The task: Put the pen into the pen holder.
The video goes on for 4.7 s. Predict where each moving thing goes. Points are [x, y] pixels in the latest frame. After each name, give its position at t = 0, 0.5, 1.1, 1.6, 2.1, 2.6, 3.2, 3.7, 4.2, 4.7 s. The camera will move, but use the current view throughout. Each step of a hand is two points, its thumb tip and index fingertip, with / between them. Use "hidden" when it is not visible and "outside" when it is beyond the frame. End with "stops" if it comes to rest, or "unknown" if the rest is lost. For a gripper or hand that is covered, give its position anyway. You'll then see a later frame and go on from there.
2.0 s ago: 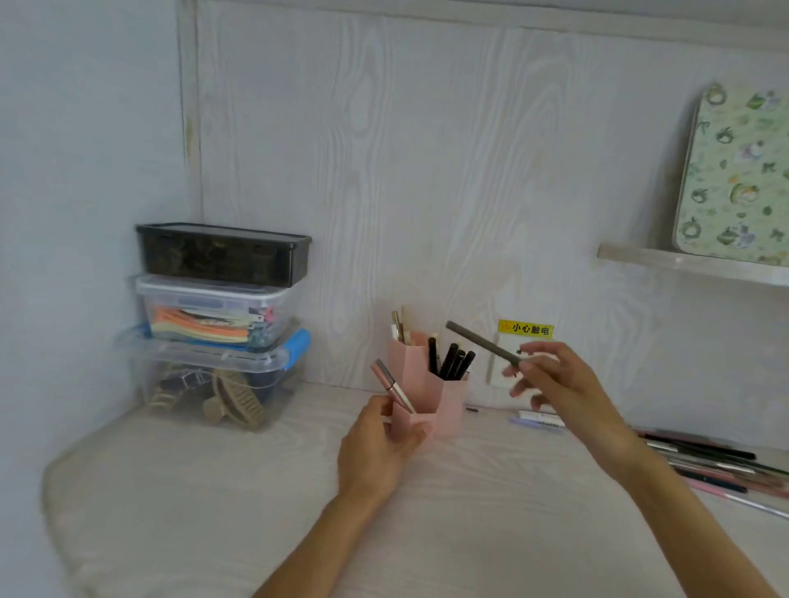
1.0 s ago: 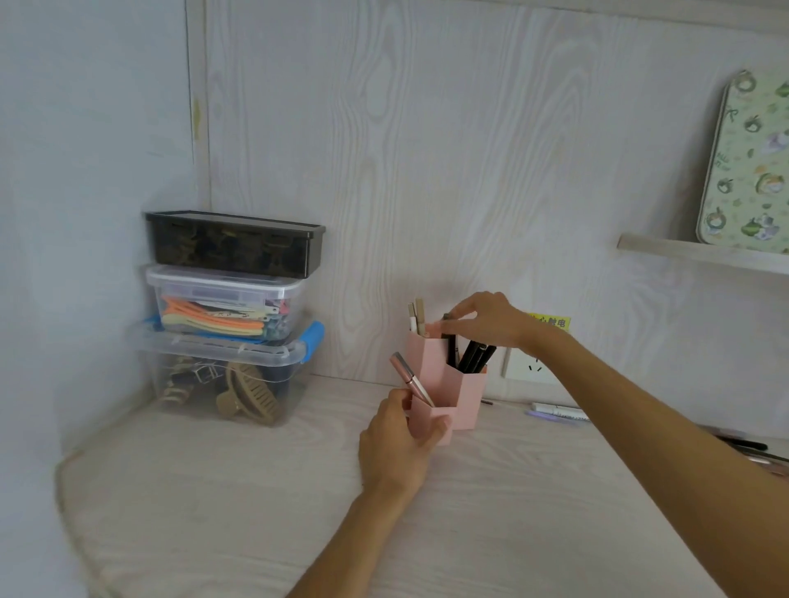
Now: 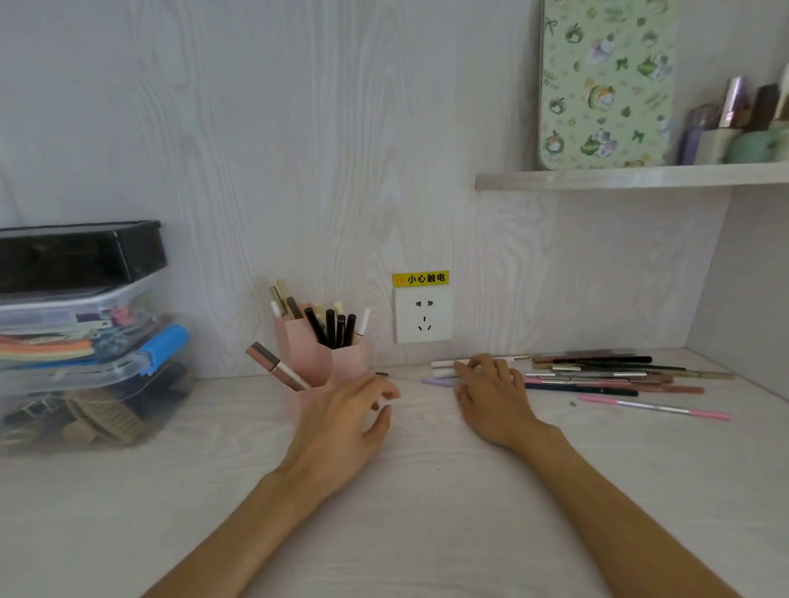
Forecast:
thin lavender makeup brush: [441, 382] [427, 400] [439, 436] [245, 250] [252, 239] [254, 247] [273, 298] hidden hidden hidden
thick white pen with lettering: [449, 374] [445, 382] [442, 392] [420, 393] [421, 392] [420, 391] [420, 391] [387, 320] [293, 353] [282, 363]
left hand: [387, 408]/[401, 396] [396, 392]/[400, 384] [424, 411]/[431, 408] [250, 244]/[171, 177] [251, 229]/[206, 175] [254, 234]/[201, 182] [298, 314]/[248, 279] [319, 388]/[280, 361] [313, 386]/[287, 373] [308, 381]/[281, 368]
right hand: [458, 384]/[454, 361] [429, 405]/[416, 376] [438, 387]/[433, 385] [435, 400]/[420, 388] [435, 397]/[418, 385] [433, 395]/[417, 384] [431, 395]/[425, 382] [396, 310]/[410, 280] [284, 321]/[249, 299] [271, 334]/[231, 319]

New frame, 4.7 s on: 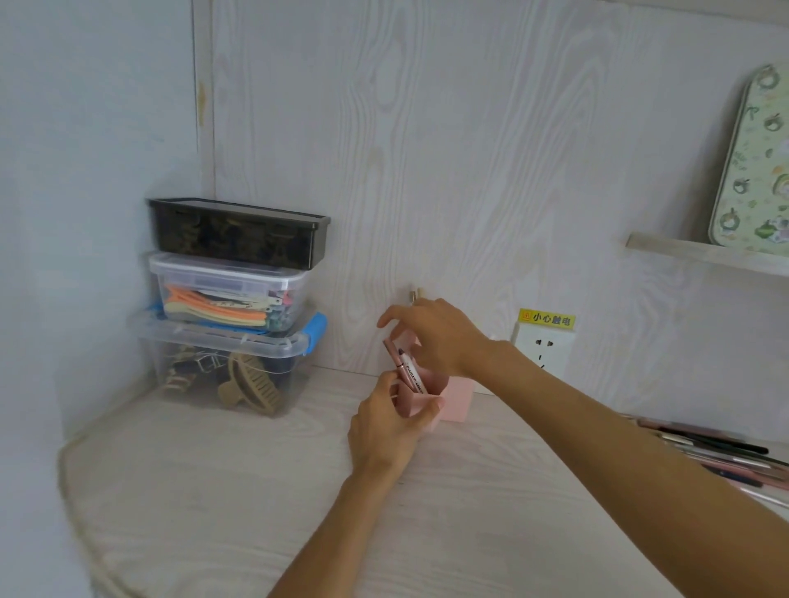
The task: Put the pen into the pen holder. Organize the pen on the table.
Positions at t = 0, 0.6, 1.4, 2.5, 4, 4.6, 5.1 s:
slim white cosmetic pen: [560, 408] [560, 408] [562, 414] [469, 419] [484, 348] [481, 353] [478, 357]
slim black cosmetic pencil: [732, 476] [732, 476] [732, 476] [585, 458] [590, 450] [579, 456] [634, 406]
pink and silver cosmetic pen: [759, 496] [759, 496] [730, 492] [592, 472] [633, 472] stops
pink and silver cosmetic pen: hidden hidden [637, 454] [520, 439] [543, 438] stops
glossy black cosmetic pen: hidden hidden [664, 433] [526, 404] stops
left hand: [443, 395]/[411, 375] [458, 387]/[427, 359] [586, 420]/[575, 398] [490, 436]/[494, 427] [507, 336]/[501, 339] [508, 356]/[508, 317] [518, 398]/[513, 401]
right hand: [413, 342]/[379, 321] [587, 421]/[579, 401] [692, 447]/[692, 426] [530, 439]/[520, 424] [533, 439]/[527, 431] [508, 441]/[495, 427] [551, 394]/[544, 388]

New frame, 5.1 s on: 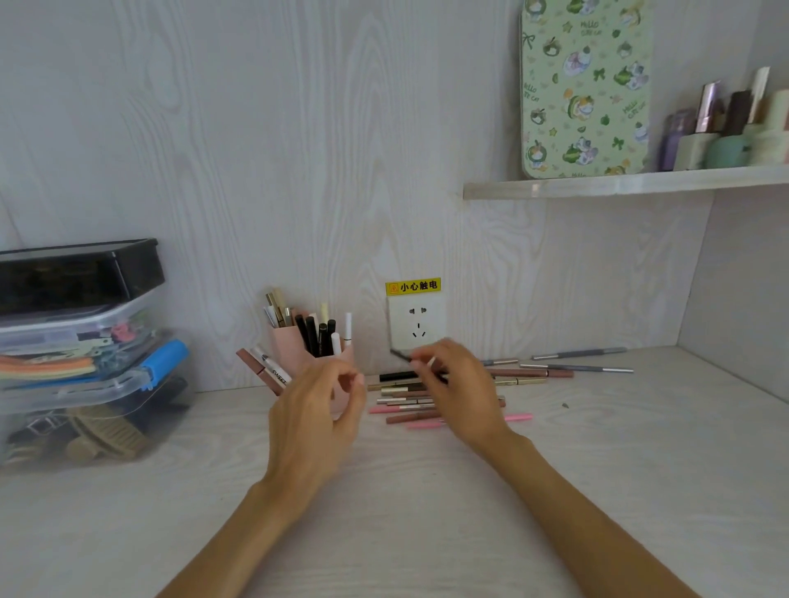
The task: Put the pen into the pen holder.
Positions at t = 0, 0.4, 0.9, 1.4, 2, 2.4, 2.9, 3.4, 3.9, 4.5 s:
slim black cosmetic pencil: [417, 364] [450, 351] [255, 262] [193, 326] [193, 326] hidden hidden hidden hidden hidden
pink and silver cosmetic pen: [470, 422] [447, 417] [347, 432] [347, 432] [350, 377] [301, 251] [290, 316] stops
rose-brown cosmetic pencil: [425, 415] [437, 412] [327, 430] [327, 430] [327, 430] [327, 430] [327, 430] [319, 439] [342, 259] [288, 312]
left hand: [360, 377]/[360, 381] [415, 420]/[415, 414] [288, 393]/[261, 413] [293, 395]/[288, 378] [293, 407]/[287, 389] stops
right hand: [412, 361]/[408, 357] [478, 319]/[495, 293] [350, 230]/[355, 206] [292, 293]/[288, 279] [340, 372]/[329, 370] [293, 234]/[293, 180] [281, 302]/[271, 279] [317, 444]/[315, 433] [347, 256]/[362, 233] [312, 303]/[301, 290]

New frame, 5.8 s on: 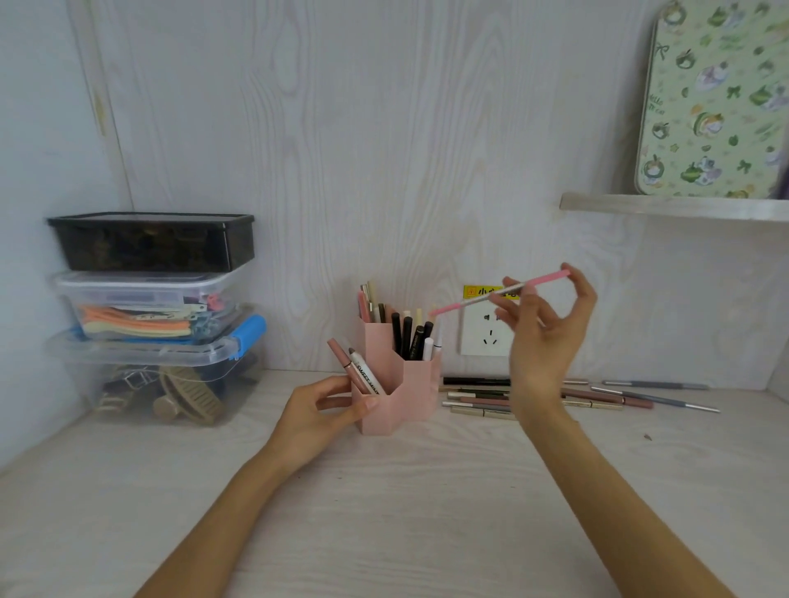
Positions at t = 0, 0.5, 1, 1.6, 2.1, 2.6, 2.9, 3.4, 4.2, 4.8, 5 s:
pink and silver cosmetic pen: [499, 292] [404, 297] [399, 306] [399, 306] hidden hidden hidden hidden hidden hidden hidden
slim gold cosmetic pencil: [496, 414] [496, 414] [508, 416] [501, 320] [428, 288] [401, 305] hidden hidden hidden hidden hidden
slim gold cosmetic pencil: hidden hidden hidden hidden hidden hidden [470, 386] [492, 395] [504, 362] [487, 322] [395, 269]
gray and silver cosmetic pen: hidden hidden hidden [486, 408] [486, 408] [486, 408] [486, 408] [486, 408] [507, 428] [484, 413] [484, 413]
left hand: [374, 401]/[374, 379] [374, 401]/[376, 380] [374, 400]/[375, 381] [385, 400]/[380, 385] [388, 398]/[382, 379] [385, 394]/[376, 379] [376, 386]/[331, 365] [496, 414]/[477, 372] [497, 421]/[486, 418] [461, 319]/[464, 314] [366, 261]/[369, 255]
right hand: [534, 285]/[562, 267] [409, 289]/[402, 287] [465, 413]/[467, 407] [502, 290]/[500, 291] [445, 273]/[454, 262] [447, 301]/[433, 287] [508, 370]/[498, 366] [521, 395]/[500, 382] [530, 359]/[522, 351] [540, 326]/[521, 341] [507, 402]/[504, 398]

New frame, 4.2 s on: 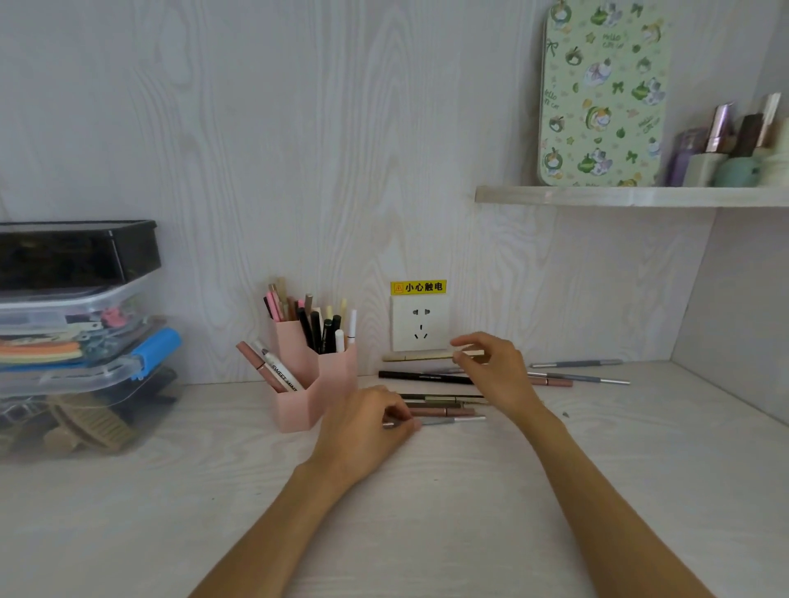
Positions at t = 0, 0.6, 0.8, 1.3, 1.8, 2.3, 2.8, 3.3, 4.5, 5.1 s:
slim gold cosmetic pencil: [432, 355] [397, 319] [297, 271] [243, 280] [278, 297] hidden hidden hidden hidden hidden
slim gold cosmetic pencil: [438, 404] [438, 404] [437, 396] [421, 393] [423, 393] [416, 383] [282, 281] [259, 300] hidden hidden
rose-brown cosmetic pencil: [438, 412] [438, 412] [438, 412] [438, 412] [438, 412] [438, 412] [438, 412] [408, 399] [274, 304] [269, 311]
gray and silver cosmetic pen: [434, 420] [409, 409] stops
dark pencil with white cap: [444, 398] hidden hidden hidden hidden hidden [404, 389] [412, 388] [412, 393] [421, 390]
left hand: [423, 416]/[414, 413] [371, 318]/[374, 313] [263, 264]/[264, 258] [224, 257]/[188, 243] [291, 312]/[286, 309] [388, 326]/[391, 332] [251, 249]/[233, 237] [254, 275]/[247, 266] [275, 289]/[249, 265] [283, 295]/[259, 274]
right hand: [455, 351]/[448, 343] [460, 318]/[445, 333] [437, 395]/[436, 391] [433, 391]/[426, 386] [423, 384]/[414, 378] [394, 343]/[389, 330] [397, 392]/[397, 368] [422, 402]/[416, 391] [416, 411]/[414, 397] [430, 406]/[430, 406]

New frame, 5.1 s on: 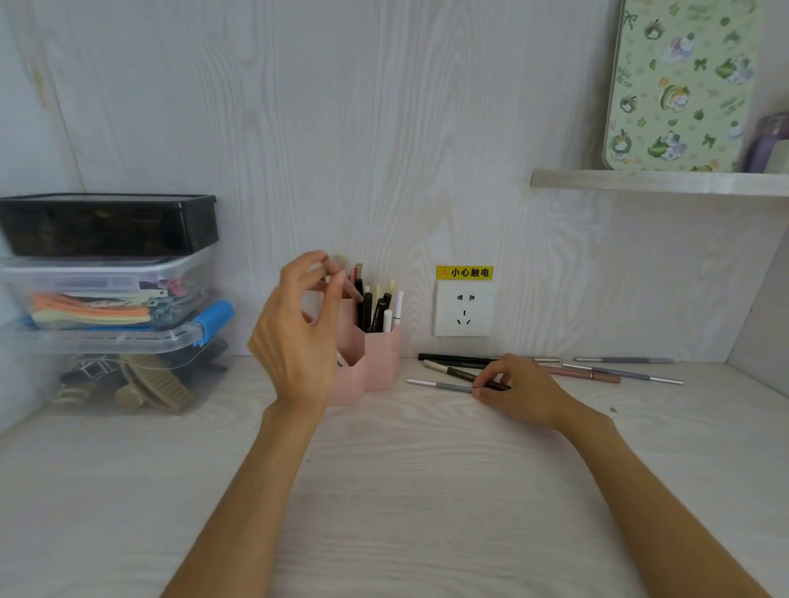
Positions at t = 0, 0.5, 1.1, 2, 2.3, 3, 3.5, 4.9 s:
gray and silver cosmetic pen: [454, 387] [388, 334] [297, 315] [309, 327] stops
dark pencil with white cap: [466, 375] [466, 375] [462, 375] [458, 363] [468, 298] [348, 280] hidden hidden
slim dark green pencil: [453, 364] [453, 364] [453, 364] [453, 364] [453, 364] [453, 364] [453, 364] [466, 390]
left hand: [343, 272]/[322, 250] [390, 305]/[370, 291] [288, 290]/[254, 277] [306, 310]/[276, 284] [338, 344]/[309, 340] [361, 353]/[329, 359] [362, 336]/[294, 320] [432, 381]/[436, 378]
right hand: [472, 391]/[472, 391] [462, 360]/[459, 359] [464, 387]/[467, 368] [458, 366]/[453, 364] [476, 292]/[485, 281] [343, 273]/[348, 281] [502, 334]/[498, 319] [473, 385]/[476, 390]

